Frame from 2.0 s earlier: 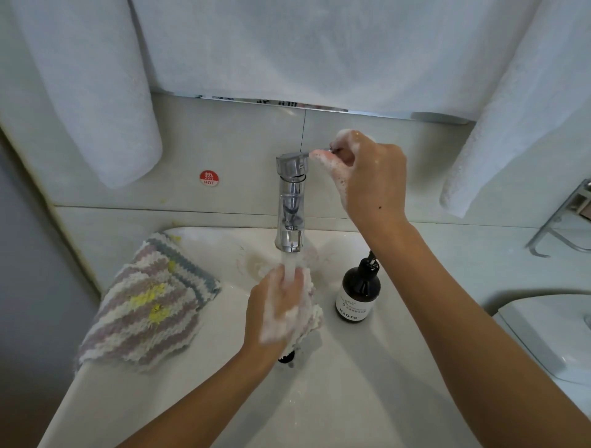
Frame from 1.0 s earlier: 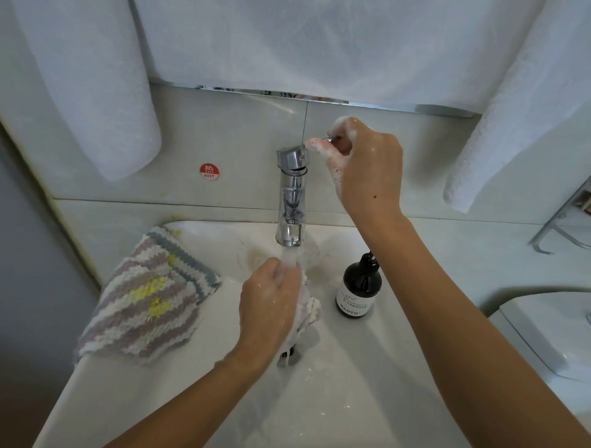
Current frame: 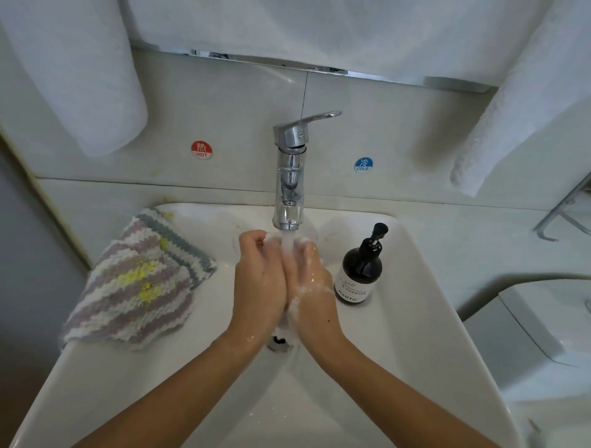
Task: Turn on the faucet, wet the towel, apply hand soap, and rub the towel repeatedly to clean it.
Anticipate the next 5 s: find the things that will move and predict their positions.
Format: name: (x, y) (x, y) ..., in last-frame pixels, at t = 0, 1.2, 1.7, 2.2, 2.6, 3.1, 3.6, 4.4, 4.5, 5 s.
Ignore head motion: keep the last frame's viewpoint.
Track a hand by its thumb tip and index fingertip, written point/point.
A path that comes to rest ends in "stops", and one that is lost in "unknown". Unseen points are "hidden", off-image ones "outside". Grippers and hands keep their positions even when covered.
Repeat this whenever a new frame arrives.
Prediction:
small wet mauve-and-white striped towel: (279, 248) (260, 270) (297, 272) (288, 271) (262, 262) (292, 261) (275, 253) (296, 260) (297, 262) (289, 273)
left hand: (269, 231)/(275, 236) (227, 214)/(241, 234) (282, 238)/(283, 233) (283, 245)/(287, 269) (243, 232)/(250, 232) (289, 242)/(282, 230) (278, 242)/(282, 245) (284, 236)/(284, 244) (287, 234)/(287, 244) (277, 244)/(286, 273)
right hand: (282, 257)/(278, 261) (252, 288)/(249, 261) (298, 248)/(288, 235) (297, 239)/(290, 268) (272, 255)/(268, 269) (293, 262)/(285, 248) (292, 249)/(280, 240) (294, 255)/(289, 235) (292, 256)/(288, 235) (296, 243)/(287, 270)

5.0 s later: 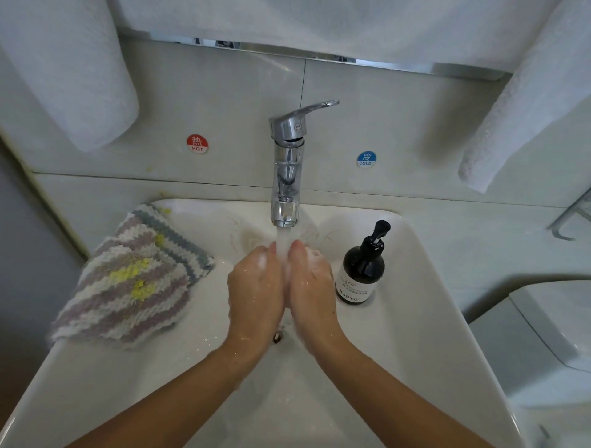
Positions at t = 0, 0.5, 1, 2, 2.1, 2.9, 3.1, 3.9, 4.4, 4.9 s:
small wet mauve-and-white striped towel: (285, 272) (274, 270) (296, 275) (273, 272) (284, 277) (281, 282) (256, 258) (285, 268) (295, 260) (255, 260)
left hand: (273, 241)/(282, 272) (264, 235)/(263, 231) (281, 234)/(291, 250) (265, 234)/(265, 232) (273, 241)/(279, 231) (267, 228)/(279, 253) (230, 213)/(245, 237) (269, 229)/(270, 229) (276, 232)/(289, 242) (264, 236)/(280, 264)
right hand: (293, 241)/(283, 268) (275, 244)/(270, 239) (290, 234)/(281, 249) (284, 248)/(274, 240) (292, 255)/(276, 247) (287, 239)/(278, 259) (259, 256)/(270, 272) (280, 240)/(276, 242) (304, 245)/(299, 235) (272, 239)/(260, 261)

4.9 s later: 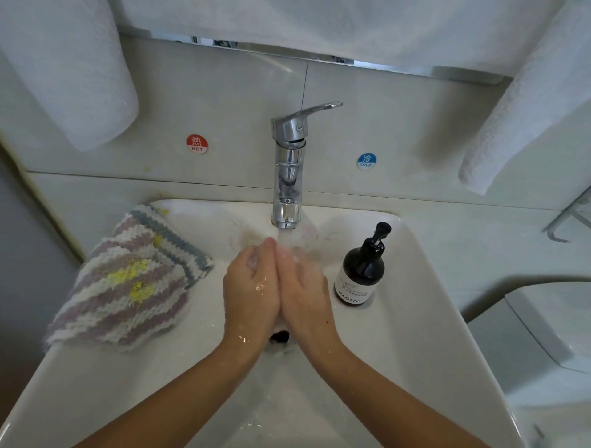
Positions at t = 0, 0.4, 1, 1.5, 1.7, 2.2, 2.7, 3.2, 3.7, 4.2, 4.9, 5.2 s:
small wet mauve-and-white striped towel: (256, 261) (286, 260) (300, 258) (287, 280) (289, 281) (284, 270) (297, 275) (283, 274) (264, 253) (291, 264) (266, 260) (250, 247)
left hand: (265, 238)/(281, 266) (279, 234)/(290, 258) (288, 252)/(290, 239) (282, 248)/(300, 276) (278, 239)/(302, 261) (271, 236)/(276, 230) (295, 239)/(295, 246) (270, 234)/(289, 260) (249, 243)/(252, 231) (292, 241)/(299, 241) (244, 225)/(259, 249) (219, 217)/(235, 232)
right hand: (274, 241)/(261, 262) (291, 241)/(282, 257) (311, 238)/(310, 223) (290, 239)/(274, 266) (288, 239)/(282, 253) (283, 254)/(283, 253) (299, 229)/(284, 257) (286, 241)/(274, 270) (260, 255)/(269, 242) (298, 234)/(287, 248) (269, 244)/(271, 253) (257, 255)/(261, 252)

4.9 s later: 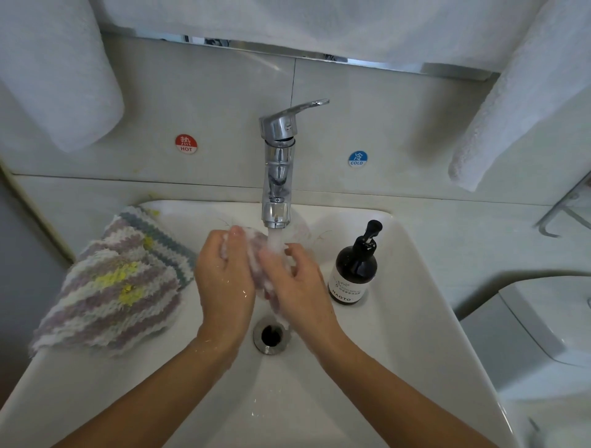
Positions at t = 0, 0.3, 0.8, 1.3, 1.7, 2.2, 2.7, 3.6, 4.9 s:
small wet mauve-and-white striped towel: (257, 260) (240, 247) (285, 282) (278, 275) (288, 257) (291, 256) (262, 257) (274, 272) (281, 271)
left hand: (234, 226)/(249, 249) (208, 218)/(225, 233) (272, 246)/(288, 251) (269, 239)/(283, 263) (277, 255)/(275, 240) (276, 234)/(277, 252) (271, 266)/(265, 236) (263, 240)/(272, 280) (269, 236)/(279, 245)
right hand: (259, 244)/(262, 253) (247, 256)/(252, 252) (281, 233)/(271, 252) (281, 240)/(268, 258) (290, 249)/(288, 233) (282, 263)/(278, 233) (268, 242)/(261, 253) (277, 242)/(266, 273) (281, 231)/(277, 249)

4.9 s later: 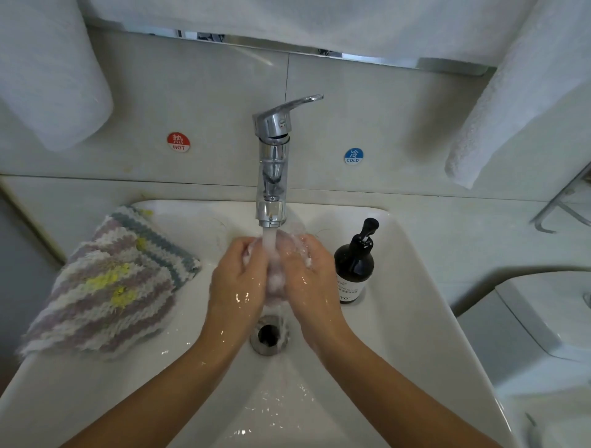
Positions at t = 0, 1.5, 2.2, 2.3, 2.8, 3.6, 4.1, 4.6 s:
small wet mauve-and-white striped towel: (276, 271) (272, 283) (255, 267) (252, 269) (271, 258) (268, 273) (249, 263) (268, 274)
left hand: (264, 235)/(274, 244) (263, 243)/(280, 265) (229, 233)/(245, 240) (221, 232)/(235, 239) (251, 235)/(253, 247) (249, 240)/(258, 249) (257, 243)/(274, 261) (251, 238)/(265, 258)
right hand: (276, 230)/(272, 248) (266, 239)/(267, 270) (253, 247)/(256, 264) (248, 251)/(260, 272) (274, 263)/(277, 235) (270, 243)/(267, 256) (264, 246)/(262, 275) (268, 244)/(264, 245)

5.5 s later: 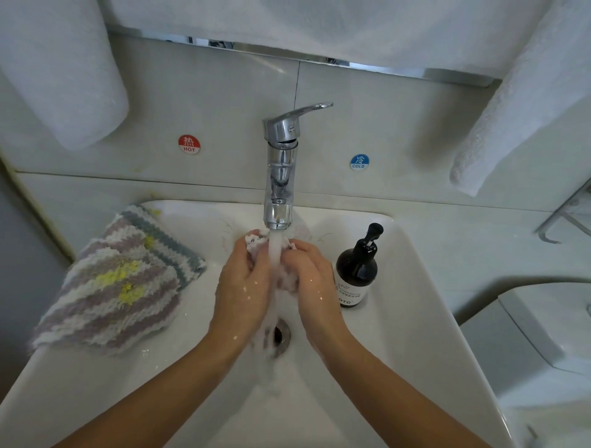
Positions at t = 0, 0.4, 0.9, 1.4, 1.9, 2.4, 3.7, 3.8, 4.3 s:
small wet mauve-and-white striped towel: (280, 263) (276, 260) (281, 265) (295, 264) (269, 276) (256, 258) (263, 265) (271, 297) (259, 259)
left hand: (270, 237)/(279, 235) (265, 243)/(277, 245) (281, 245)/(290, 267) (283, 261)/(286, 261) (256, 238)/(269, 255) (234, 227)/(249, 259) (256, 239)/(266, 274) (258, 240)/(271, 271) (270, 243)/(273, 243)
right hand: (281, 254)/(268, 246) (274, 241)/(275, 241) (295, 236)/(285, 268) (315, 233)/(302, 245) (257, 251)/(253, 267) (244, 261)/(243, 236) (258, 246)/(257, 250) (266, 242)/(265, 259) (277, 243)/(270, 252)

